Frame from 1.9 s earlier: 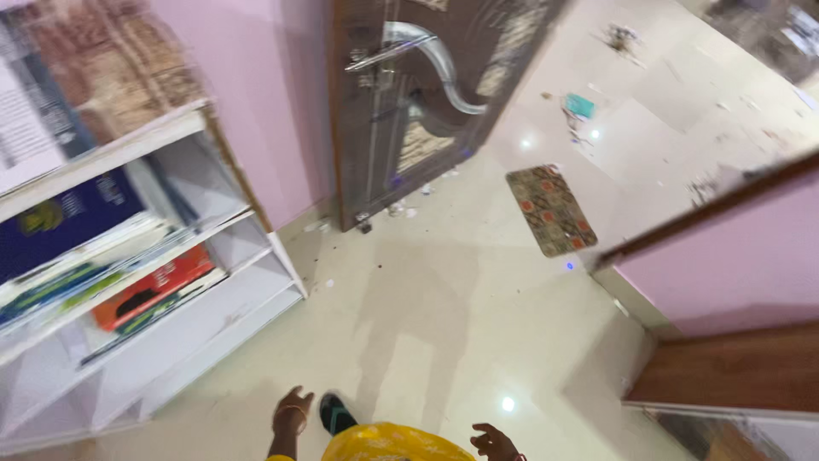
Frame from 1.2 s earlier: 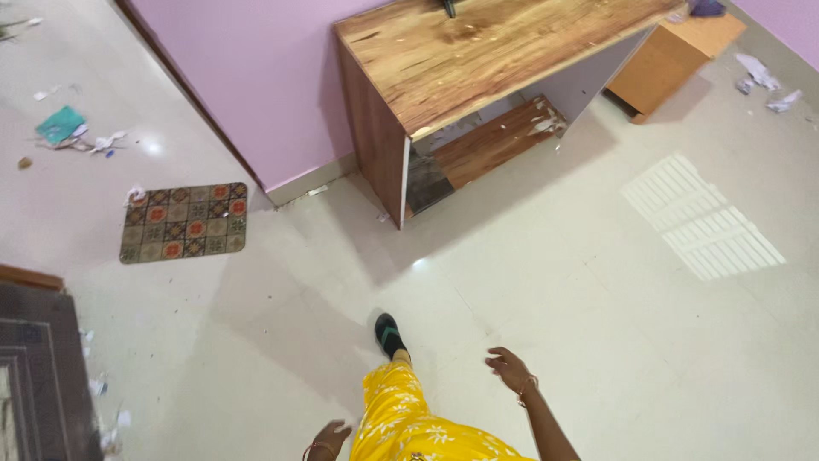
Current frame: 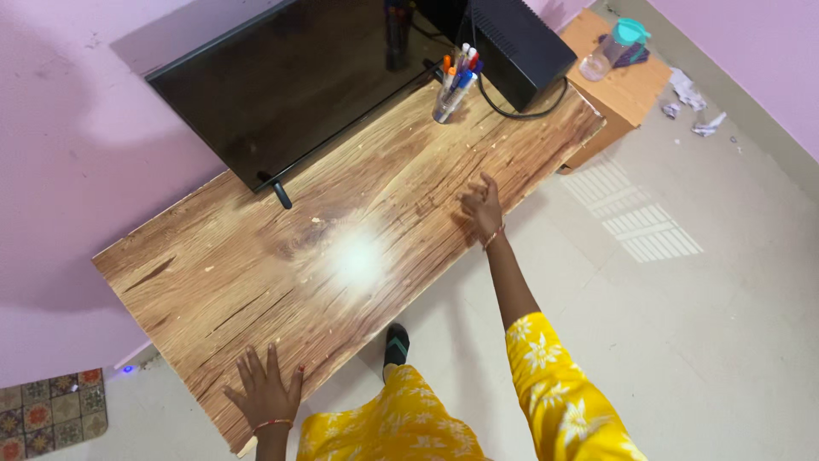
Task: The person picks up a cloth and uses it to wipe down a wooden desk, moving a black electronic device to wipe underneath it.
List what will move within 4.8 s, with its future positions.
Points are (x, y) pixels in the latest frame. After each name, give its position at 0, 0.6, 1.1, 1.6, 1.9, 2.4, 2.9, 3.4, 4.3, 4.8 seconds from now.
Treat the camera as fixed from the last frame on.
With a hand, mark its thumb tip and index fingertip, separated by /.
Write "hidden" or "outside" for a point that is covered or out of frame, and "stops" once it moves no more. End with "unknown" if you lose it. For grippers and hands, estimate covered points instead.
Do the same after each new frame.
clear cup of pens: (453, 90) (464, 107) (337, 329) (333, 350) (467, 316) (724, 261) (737, 136) (726, 104) (704, 37) (704, 37)
purple checked cloth: (627, 53) (627, 53) (627, 53) (627, 53) (627, 53) (627, 53) (627, 53) (627, 53) (627, 53) (705, 21)
left hand: (300, 369)/(269, 345) (327, 370)/(297, 352) (334, 375)/(293, 361) (353, 363)/(345, 349) (438, 347)/(433, 315) (536, 259)/(524, 228) (606, 174)/(598, 158) (627, 173)/(614, 166) (608, 252)/(598, 249) (618, 252)/(605, 254)
right hand: (464, 197)/(483, 176) (445, 128)/(456, 112) (344, 354)/(330, 318) (338, 371)/(327, 335) (434, 354)/(433, 325) (646, 310)/(662, 294) (645, 214)/(644, 196) (658, 174)/(660, 171) (688, 140)/(684, 124) (661, 108)/(660, 100)

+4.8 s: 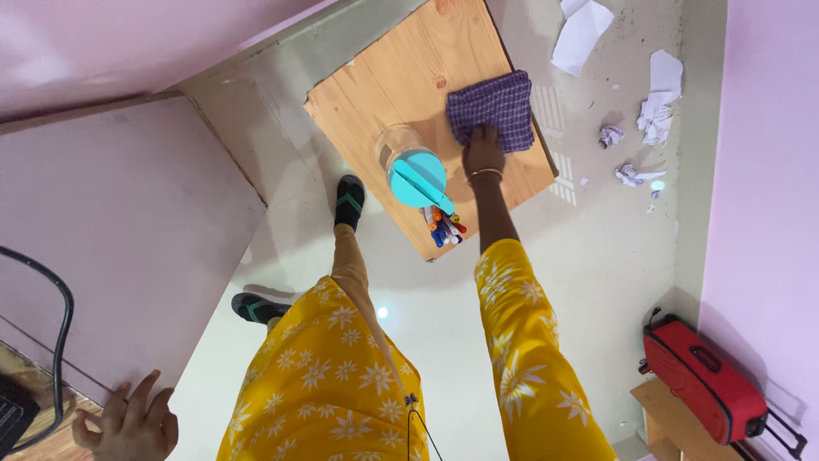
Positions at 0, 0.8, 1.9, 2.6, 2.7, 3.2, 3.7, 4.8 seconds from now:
purple checked cloth: (490, 113) (411, 280) (201, 257) (183, 280) (185, 279) (196, 240) (166, 239) (205, 273)
black UPS box with cord: (13, 412) (13, 412) (13, 412) (13, 412) (13, 412) outside outside outside
left hand: (160, 410)/(158, 396) (288, 310)/(280, 288) (153, 288)/(42, 285) (185, 217)/(16, 151) (170, 213)/outside (135, 233)/(27, 194) (135, 220)/outside (59, 234)/outside
right hand: (469, 144)/(480, 128) (430, 275)/(416, 263) (250, 286)/(221, 268) (218, 313)/(194, 293) (222, 311)/(199, 292) (240, 224)/(224, 172) (191, 204)/(159, 162) (248, 310)/(227, 281)

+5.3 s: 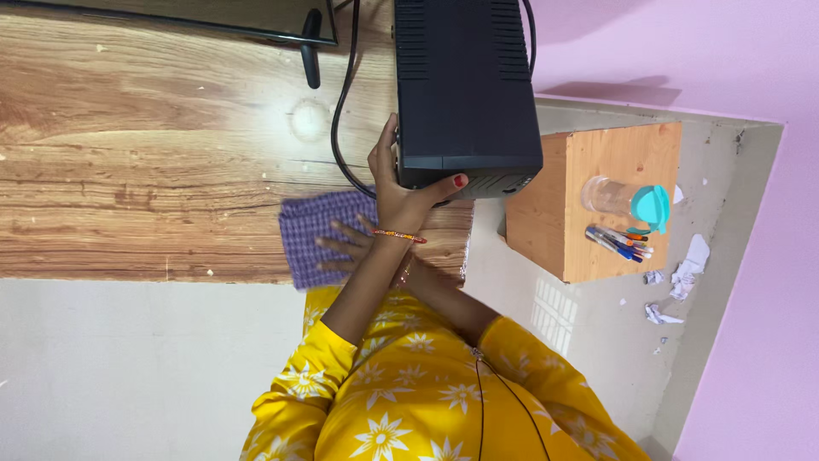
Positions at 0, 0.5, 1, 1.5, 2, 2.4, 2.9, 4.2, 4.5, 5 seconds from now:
purple checked cloth: (330, 238) (386, 132) (359, 92) (350, 29) (342, 247) (388, 115) (470, 273) (515, 157) (516, 157) (496, 248)
black UPS box with cord: (466, 87) (460, 73) (459, 58) (448, 35) (437, 51) (445, 72) (457, 105) (462, 102) (466, 108) (455, 188)
left hand: (468, 182)/(391, 118) (464, 185)/(393, 120) (467, 183)/(394, 114) (459, 172)/(386, 107) (459, 174)/(387, 109) (455, 193)/(388, 125) (448, 226)/(395, 146) (451, 215)/(396, 157) (431, 165)/(399, 148) (417, 256)/(392, 226)
right hand: (337, 279)/(312, 261) (398, 199)/(410, 165) (413, 107)/(362, 94) (343, 84)/(349, 36) (367, 270)/(341, 249) (420, 157)/(418, 132) (467, 304)/(455, 299) (496, 161)/(516, 124) (499, 164)/(499, 134) (480, 263)/(483, 231)

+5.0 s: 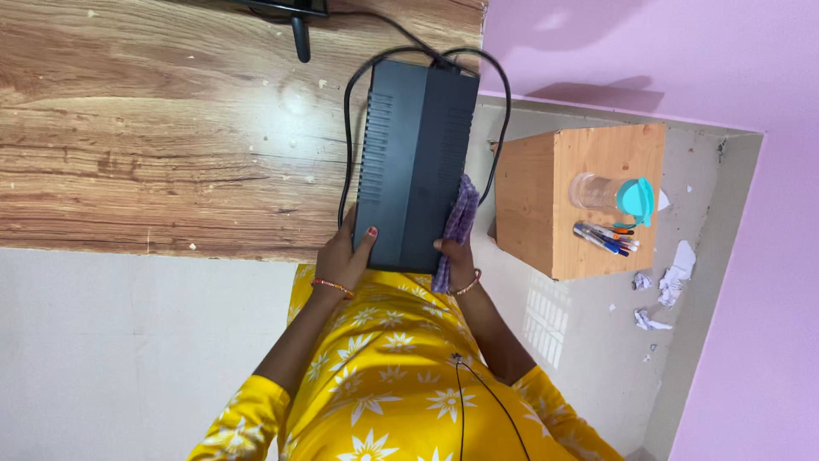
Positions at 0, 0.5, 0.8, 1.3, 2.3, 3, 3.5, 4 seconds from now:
purple checked cloth: (457, 230) (538, 140) (472, 9) (455, 45) (481, 38) (416, 29) (379, 41) (370, 43)
black UPS box with cord: (415, 166) (417, 208) (430, 220) (444, 235) (453, 228) (454, 228) (431, 213) (431, 213)
left hand: (375, 231)/(352, 203) (362, 217)/(334, 187) (409, 93)/(397, 49) (476, 90)/(458, 96) (474, 86)/(457, 75) (468, 90)/(460, 82) (348, 153)/(326, 123) (292, 224)/(256, 193)
right hand: (440, 244)/(446, 214) (542, 161)/(553, 122) (461, 58)/(462, 24) (454, 72)/(434, 60) (492, 72)/(467, 69) (381, 44)/(383, 5) (386, 45)/(381, 40) (347, 121)/(343, 85)

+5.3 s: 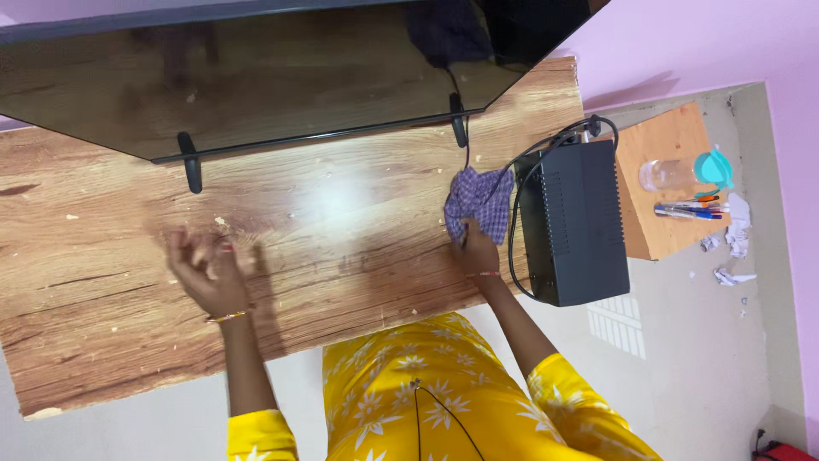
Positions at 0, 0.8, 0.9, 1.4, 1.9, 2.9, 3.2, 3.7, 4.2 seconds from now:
purple checked cloth: (479, 204) (443, 240) (417, 258) (375, 215) (370, 153) (248, 228) (207, 253) (383, 163) (225, 263)
black flat-screen TV: (294, 70) (274, 94) (276, 85) (240, 67) (222, 71) (277, 165) (281, 73) (302, 61) (278, 66)
left hand: (223, 247)/(181, 232) (17, 150)/outside (35, 143)/(4, 118) (44, 79)/outside (31, 83)/outside (124, 1)/(168, 27) (125, 37)/outside (114, 20)/outside (98, 51)/(64, 37)
right hand: (456, 241)/(465, 220) (407, 272)/(420, 239) (391, 298)/(394, 264) (344, 255)/(347, 215) (341, 169)/(351, 155) (302, 185)/(309, 170) (187, 284)/(173, 267) (301, 164)/(295, 144) (232, 304)/(207, 290)

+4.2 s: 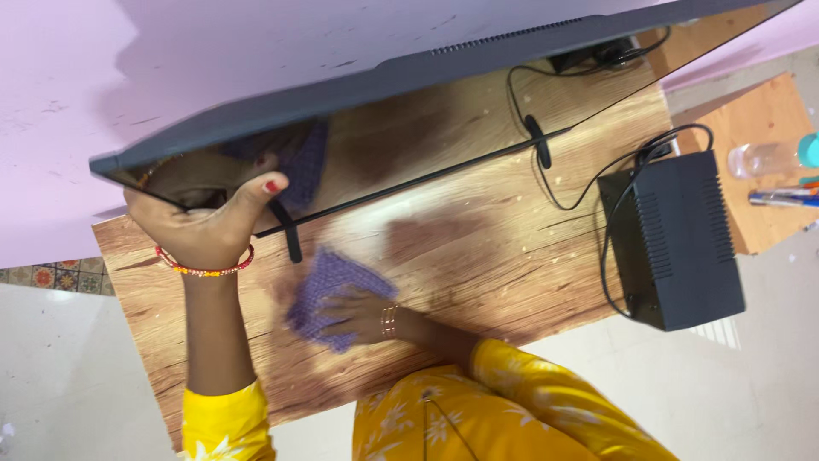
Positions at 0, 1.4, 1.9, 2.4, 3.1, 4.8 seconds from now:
purple checked cloth: (338, 298) (401, 299) (548, 193) (497, 220) (572, 127) (523, 236)
black flat-screen TV: (409, 122) (390, 135) (378, 124) (407, 116) (450, 104) (381, 125)
left hand: (281, 165)/(247, 156) (241, 212)/(195, 187) (197, 210)/(86, 217) unknown
right hand: (351, 337)/(327, 327) (405, 335)/(387, 311) (501, 216)/(515, 185) (479, 266)/(471, 233) (507, 147)/(527, 124) (537, 257)/(521, 239)

